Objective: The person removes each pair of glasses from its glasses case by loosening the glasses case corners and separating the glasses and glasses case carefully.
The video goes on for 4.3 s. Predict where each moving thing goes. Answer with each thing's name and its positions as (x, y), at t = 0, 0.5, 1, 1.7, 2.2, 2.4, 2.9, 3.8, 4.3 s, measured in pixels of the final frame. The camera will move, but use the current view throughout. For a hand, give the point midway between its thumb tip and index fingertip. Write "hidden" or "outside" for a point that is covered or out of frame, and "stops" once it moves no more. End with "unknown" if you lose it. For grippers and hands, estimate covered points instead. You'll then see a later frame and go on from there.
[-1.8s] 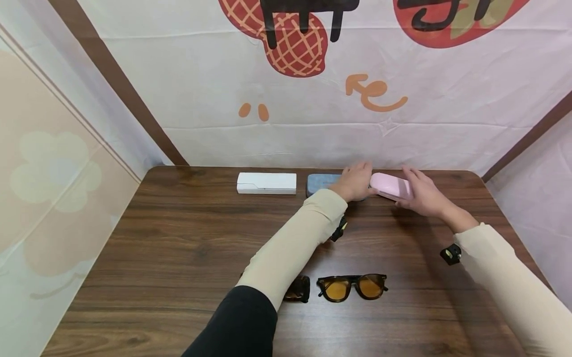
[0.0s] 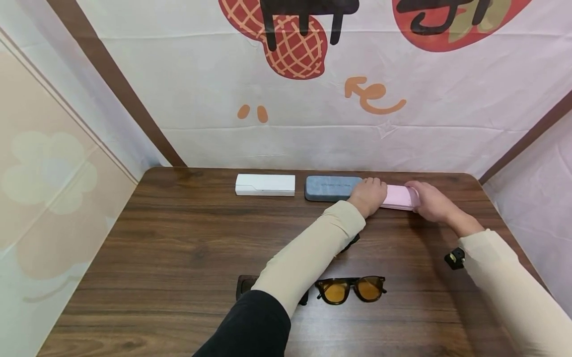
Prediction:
pink glasses case: (395, 197) (397, 197) (400, 199) (397, 203) (389, 206) (382, 209) (361, 219) (329, 227) (319, 231)
left hand: (368, 190) (370, 193) (371, 198) (365, 203) (355, 206) (351, 207) (332, 216) (302, 226) (292, 230)
right hand: (398, 197) (403, 195) (405, 198) (399, 202) (389, 207) (384, 209) (366, 218) (334, 225) (324, 230)

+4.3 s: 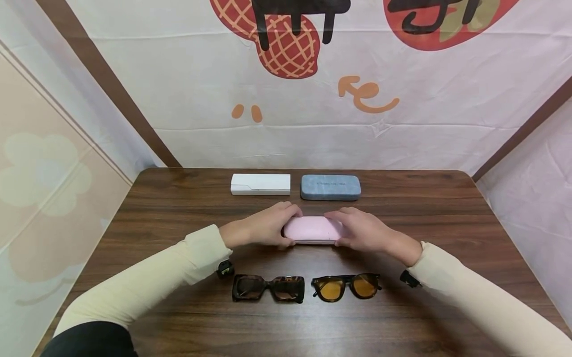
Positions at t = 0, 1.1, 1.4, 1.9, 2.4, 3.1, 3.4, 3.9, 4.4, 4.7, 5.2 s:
right hand: (319, 228) (317, 233) (319, 234) (319, 235) (318, 234) (319, 234) (319, 233) (321, 229) (322, 224) (321, 219) (321, 217)

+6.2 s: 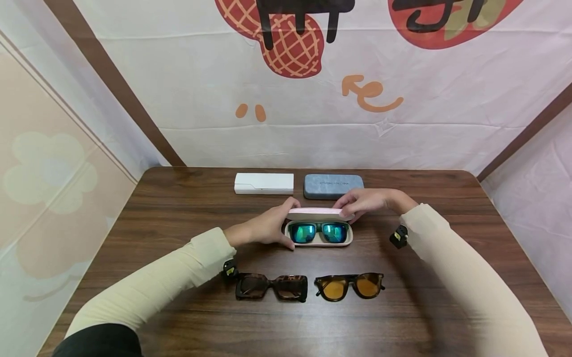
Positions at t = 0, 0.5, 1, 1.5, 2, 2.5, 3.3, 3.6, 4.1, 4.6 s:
right hand: (325, 214) (323, 213) (325, 210) (328, 201) (330, 199) (325, 207) (319, 228) (317, 235) (313, 241) (309, 238)

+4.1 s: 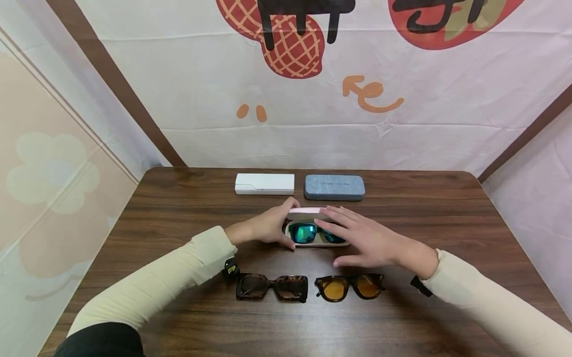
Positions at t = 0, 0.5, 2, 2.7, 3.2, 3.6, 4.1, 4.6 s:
right hand: (313, 241) (309, 238) (306, 231) (308, 231) (308, 232) (308, 232) (310, 233) (316, 234)

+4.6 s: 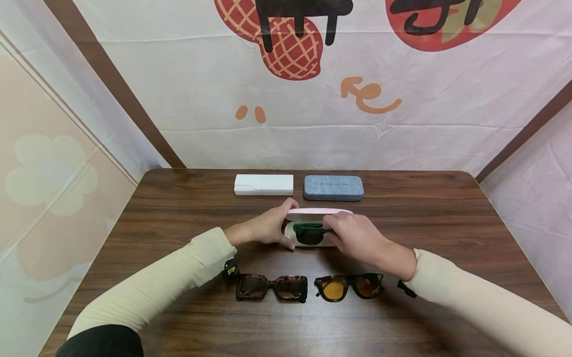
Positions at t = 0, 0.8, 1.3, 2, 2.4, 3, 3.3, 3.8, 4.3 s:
green mirrored sunglasses: (324, 233) (343, 240) (359, 240) (386, 250) (399, 258) (412, 269) (418, 275) stops
right hand: (315, 235) (333, 241) (349, 241) (374, 249) (387, 258) (401, 268) (408, 271) stops

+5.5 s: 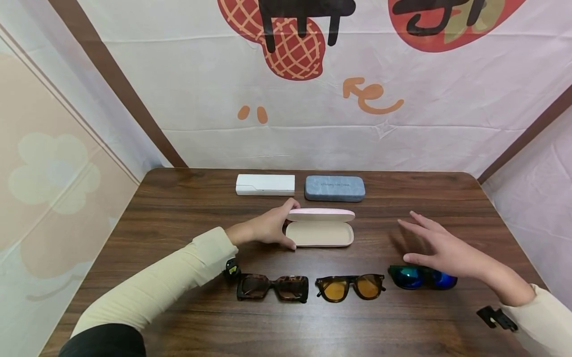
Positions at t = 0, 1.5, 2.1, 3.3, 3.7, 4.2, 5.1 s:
right hand: (389, 238) (361, 218) (348, 211) (327, 210) (325, 211) (325, 213) (326, 217)

